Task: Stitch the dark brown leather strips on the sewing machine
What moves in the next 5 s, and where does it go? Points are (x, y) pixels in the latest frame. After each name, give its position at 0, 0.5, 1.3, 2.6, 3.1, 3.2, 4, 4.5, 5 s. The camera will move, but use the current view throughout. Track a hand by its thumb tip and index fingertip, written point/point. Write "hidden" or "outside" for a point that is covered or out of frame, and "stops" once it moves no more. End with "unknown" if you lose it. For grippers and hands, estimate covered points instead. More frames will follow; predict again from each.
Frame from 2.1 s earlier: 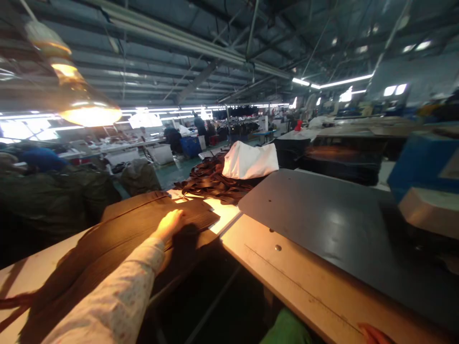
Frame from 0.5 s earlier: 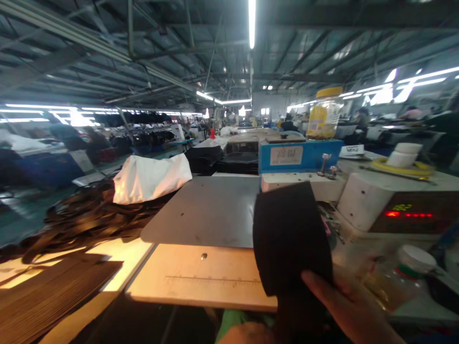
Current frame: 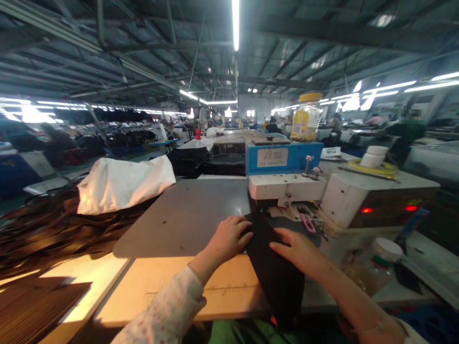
dark brown leather strip: (276, 268) (272, 268) (275, 264) (275, 262) (274, 262) (274, 262) (272, 257) (271, 254) (269, 249)
left hand: (251, 232)/(253, 224) (258, 233)/(258, 224) (258, 230)/(258, 223) (258, 227)/(260, 220) stops
right hand: (270, 243)/(267, 231) (265, 217)/(264, 213) (265, 214)/(260, 216) stops

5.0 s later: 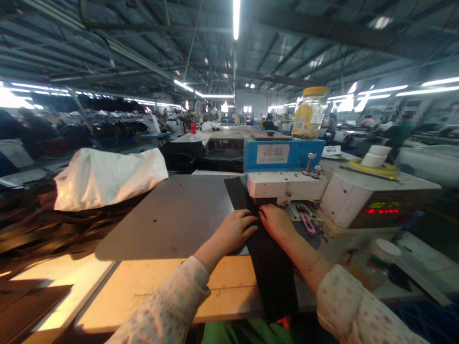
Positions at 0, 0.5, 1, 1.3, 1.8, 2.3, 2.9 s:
dark brown leather strip: (267, 250) (264, 245) (264, 244) (260, 237) (249, 208) (238, 192) (227, 185)
left hand: (257, 228)/(259, 220) (257, 228)/(259, 219) (257, 228)/(259, 220) (257, 228)/(258, 219) (257, 229)/(259, 218) (243, 216)/(254, 214) (238, 205)/(238, 205)

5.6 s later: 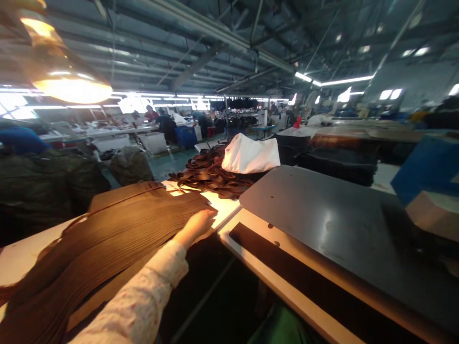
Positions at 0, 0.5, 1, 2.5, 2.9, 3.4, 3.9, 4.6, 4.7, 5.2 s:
dark brown leather strip: (129, 225) (171, 203) (215, 199) outside outside outside outside outside outside outside
left hand: (215, 220)/(217, 218) (184, 202)/(179, 201) (207, 205)/(211, 194) (416, 268)/(416, 262) (414, 265)/(415, 258) (412, 260)/(415, 255) stops

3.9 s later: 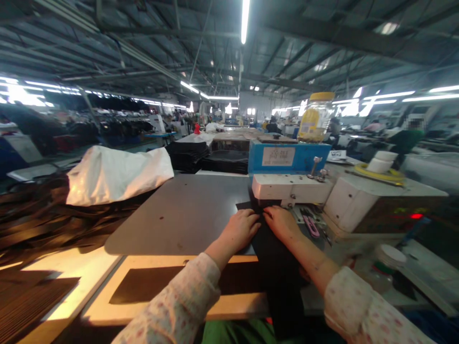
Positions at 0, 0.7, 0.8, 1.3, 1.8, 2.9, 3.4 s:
dark brown leather strip: (277, 263) (276, 260) (276, 260) (273, 253) (270, 246) (262, 221) (247, 195)

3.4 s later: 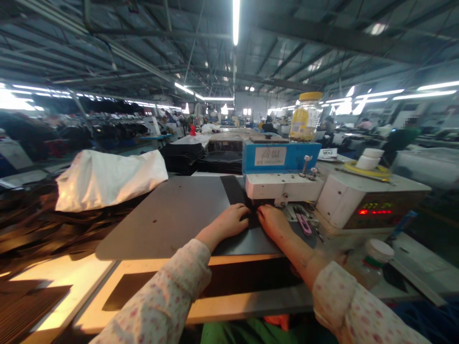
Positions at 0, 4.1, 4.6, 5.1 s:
dark brown leather strip: (239, 196) (224, 278) stops
dark brown leather strip: hidden (207, 279) (273, 268) (272, 267)
right hand: (259, 212)/(258, 215) (204, 342)/(197, 301) (271, 234)/(272, 248) (263, 220)/(261, 216)

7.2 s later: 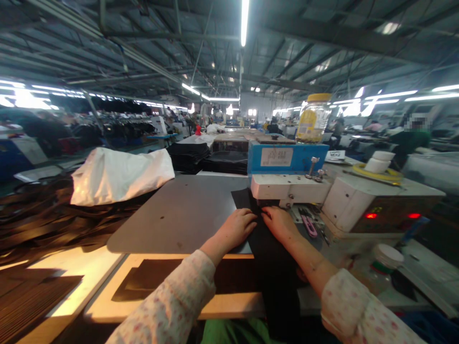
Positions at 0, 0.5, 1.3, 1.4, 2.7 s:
dark brown leather strip: (273, 260) (271, 255) (266, 247) (266, 247) (243, 196)

